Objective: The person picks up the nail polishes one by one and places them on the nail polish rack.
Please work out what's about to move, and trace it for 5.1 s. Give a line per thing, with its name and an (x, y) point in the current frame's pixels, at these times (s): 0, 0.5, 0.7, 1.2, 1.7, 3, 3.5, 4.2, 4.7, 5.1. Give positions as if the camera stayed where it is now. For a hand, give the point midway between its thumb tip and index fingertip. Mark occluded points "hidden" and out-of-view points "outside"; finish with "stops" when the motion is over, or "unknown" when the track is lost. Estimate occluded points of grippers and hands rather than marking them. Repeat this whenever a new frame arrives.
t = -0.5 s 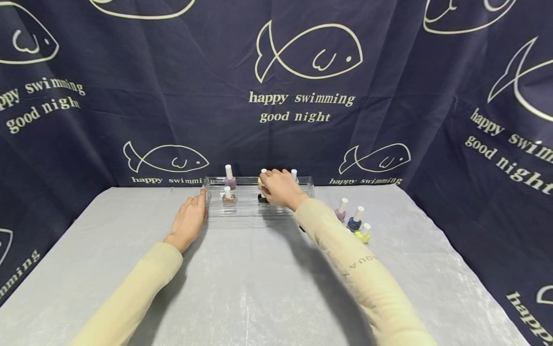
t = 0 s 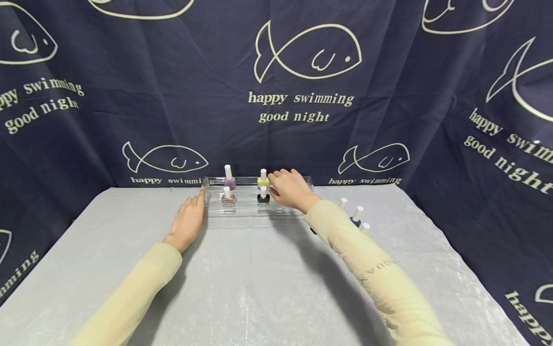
mauve pink nail polish bottle: (343, 205) (343, 205) (343, 205) (343, 205) hidden (335, 215) (335, 214) (333, 212) (330, 205) (328, 200)
right hand: (277, 187) (287, 192) (293, 195) (310, 203) (323, 204) (344, 202) (347, 204) (346, 202) (344, 196) (343, 191)

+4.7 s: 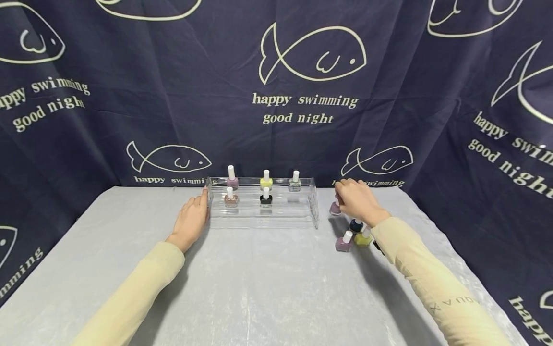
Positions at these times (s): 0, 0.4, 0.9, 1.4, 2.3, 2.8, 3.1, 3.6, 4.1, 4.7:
mauve pink nail polish bottle: (335, 207) (333, 201) (329, 195) (317, 193) (300, 196) stops
right hand: (347, 198) (346, 193) (341, 187) (329, 183) (310, 187) (306, 190) (304, 192) (303, 192) (301, 189) (303, 184)

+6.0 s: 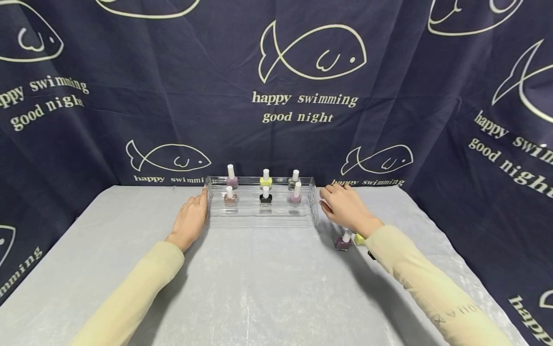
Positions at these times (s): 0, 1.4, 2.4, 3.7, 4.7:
dark purple nail polish bottle: (344, 241) (344, 241) (340, 242) (327, 232) (294, 224)
right hand: (329, 202) (347, 233) (351, 238) (335, 226) (300, 217)

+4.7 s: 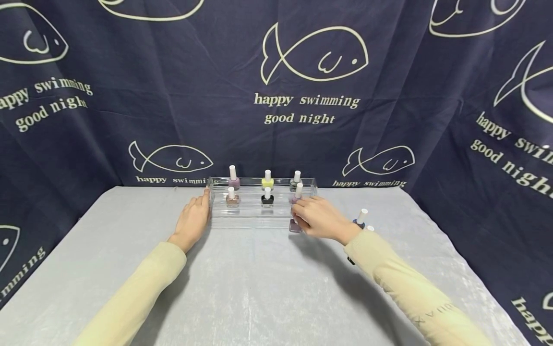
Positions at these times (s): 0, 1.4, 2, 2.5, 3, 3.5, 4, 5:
dark purple nail polish bottle: (296, 225) (258, 215) (246, 215) (239, 213) (232, 214) stops
right hand: (302, 218) (264, 207) (251, 207) (240, 205) (235, 208) (232, 210) (232, 210) (233, 204)

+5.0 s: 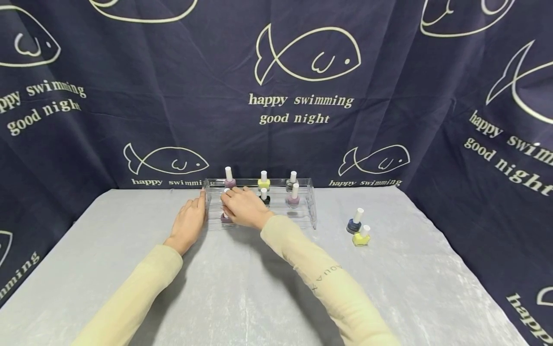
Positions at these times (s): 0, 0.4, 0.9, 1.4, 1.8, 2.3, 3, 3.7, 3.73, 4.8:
right hand: (228, 205) (237, 202) (251, 204) (267, 209) (279, 212) (294, 215) (318, 209) (341, 207) (342, 207) (362, 212)

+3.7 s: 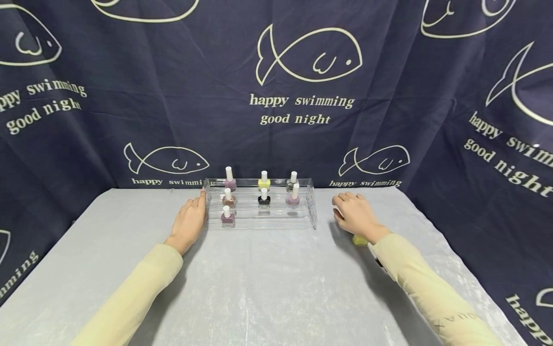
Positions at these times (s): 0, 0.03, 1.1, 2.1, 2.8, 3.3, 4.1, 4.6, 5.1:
dark blue nail polish bottle: (355, 224) (355, 224) (355, 224) (351, 225) (347, 221) (341, 220) (328, 224) (315, 228) (299, 229)
right hand: (341, 208) (342, 208) (362, 214) (362, 218) (360, 213) (352, 212) (337, 215) (322, 218) (306, 220)

